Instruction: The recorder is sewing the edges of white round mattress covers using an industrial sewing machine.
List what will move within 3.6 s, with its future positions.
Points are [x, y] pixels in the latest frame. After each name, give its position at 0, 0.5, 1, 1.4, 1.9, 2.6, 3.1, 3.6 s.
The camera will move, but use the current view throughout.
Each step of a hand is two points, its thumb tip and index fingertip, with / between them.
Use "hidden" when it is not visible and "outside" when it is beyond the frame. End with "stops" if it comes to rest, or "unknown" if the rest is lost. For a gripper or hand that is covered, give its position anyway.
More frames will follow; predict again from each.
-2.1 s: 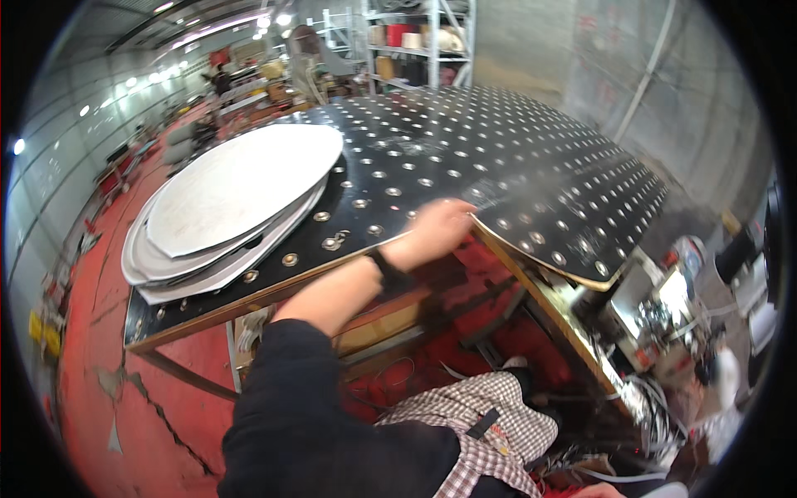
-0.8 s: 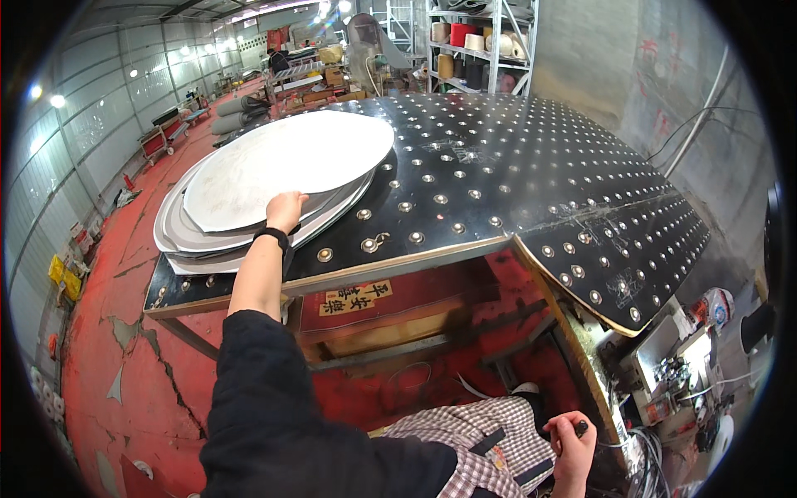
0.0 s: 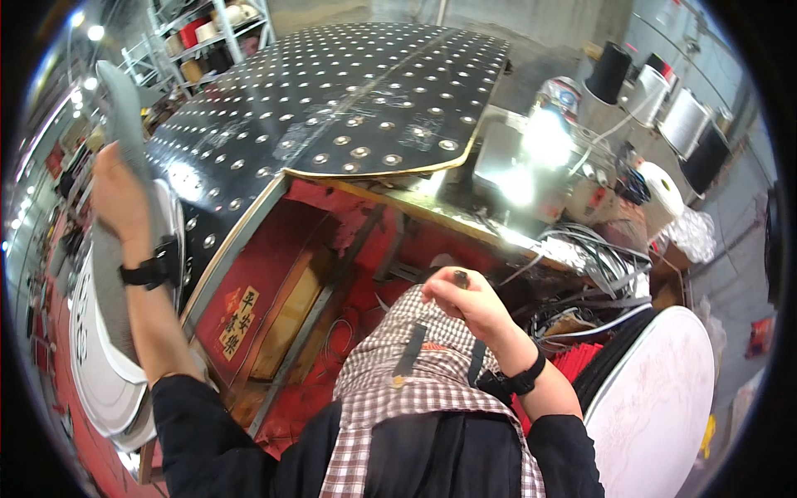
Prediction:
white round floral mat with grey backing: [127, 174] [285, 217] [290, 231] [318, 204] [397, 168] [409, 167] [411, 162] [414, 159]
small black thread snips: [461, 279] [424, 230] [423, 270] [448, 200] [514, 222] [484, 264] [497, 255] [503, 247]
left hand: [115, 151]/[116, 141] [401, 356]/[404, 347] [163, 352]/[175, 328] [173, 300]/[185, 290] [229, 218]/[240, 216] [265, 251]/[274, 244] [279, 261]/[278, 252] [283, 265]/[283, 257]
right hand: [436, 285]/[427, 291] [402, 227]/[397, 225] [398, 271]/[393, 261] [426, 202]/[430, 180] [495, 213]/[508, 195] [461, 258]/[476, 233] [477, 248]/[493, 226] [484, 240]/[500, 219]

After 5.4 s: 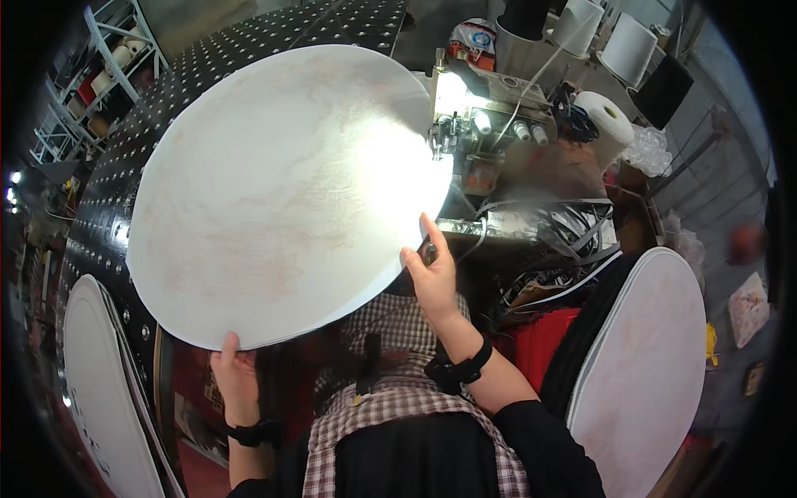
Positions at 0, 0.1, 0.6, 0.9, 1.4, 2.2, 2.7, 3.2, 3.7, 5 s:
small black thread snips: [428, 253] [402, 277] [392, 283] [418, 261] [411, 298] [405, 270] [402, 278] hidden hidden [448, 246]
grey binding tape: [481, 237] [481, 237] [481, 237] [481, 237] [481, 237] [481, 237] [481, 237] [466, 249] [432, 254] [479, 216]
left hand: [229, 333]/[227, 324] [255, 337]/[251, 326] [247, 340]/[244, 324] [229, 335]/[226, 319] [281, 332]/[283, 319] [234, 332]/[235, 326] [242, 334]/[244, 324] [208, 316]/[211, 300] [272, 330]/[265, 313] [216, 329]/[220, 316]
right hand: [398, 255]/[414, 220] [382, 273]/[398, 233] [375, 280]/[392, 237] [401, 260]/[421, 227] [389, 294]/[412, 246] [382, 270]/[393, 245] [380, 275]/[391, 244] [436, 314]/[436, 302] [373, 341]/[377, 324] [425, 242]/[431, 227]

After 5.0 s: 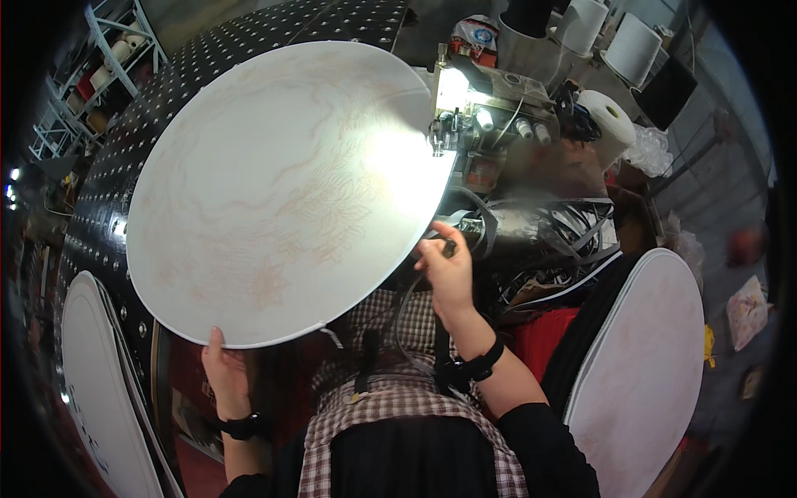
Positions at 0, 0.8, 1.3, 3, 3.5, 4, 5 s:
white round floral mat with grey backing: [289, 189] [286, 193] [285, 181] [257, 147] [270, 123] [326, 96] [246, 127]
small black thread snips: [448, 248] [390, 294] [425, 215] [364, 176] [402, 168] [399, 157] [363, 146]
grey binding tape: [479, 218] [451, 209] stops
left hand: [213, 329]/[216, 315] [336, 305]/[343, 301] [237, 313]/[237, 298] [177, 260]/[167, 251] [371, 150]/[380, 128] [386, 144]/[398, 129] [334, 153]/[343, 125]
right hand: [425, 243]/[431, 228] [371, 285]/[370, 279] [404, 212]/[402, 208] [354, 171]/[371, 154] [413, 149]/[393, 151] [410, 141]/[398, 150] [368, 160]/[387, 121]

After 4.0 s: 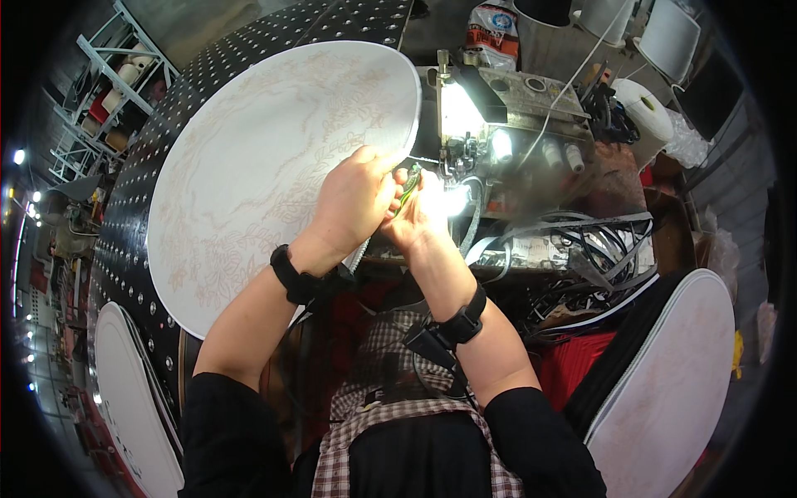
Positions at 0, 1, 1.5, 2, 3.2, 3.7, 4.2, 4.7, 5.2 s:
white round floral mat with grey backing: [276, 177] [206, 235] [132, 301] [146, 357] outside [653, 436] [652, 435] [612, 473] [612, 473]
small black thread snips: [408, 187] [360, 187] [292, 285] hidden hidden outside outside outside [307, 419]
left hand: [388, 181]/[400, 159] [323, 207]/[330, 172] [154, 386]/[149, 363] [192, 421]/[188, 404] [384, 469]/outside [620, 388]/[625, 367] [619, 387]/[610, 393] [315, 301]/[316, 280] [178, 424]/[155, 412]
right hand: [420, 165]/[406, 180] [368, 202]/[383, 157] [270, 289]/[280, 292] [221, 307]/[232, 295] unknown

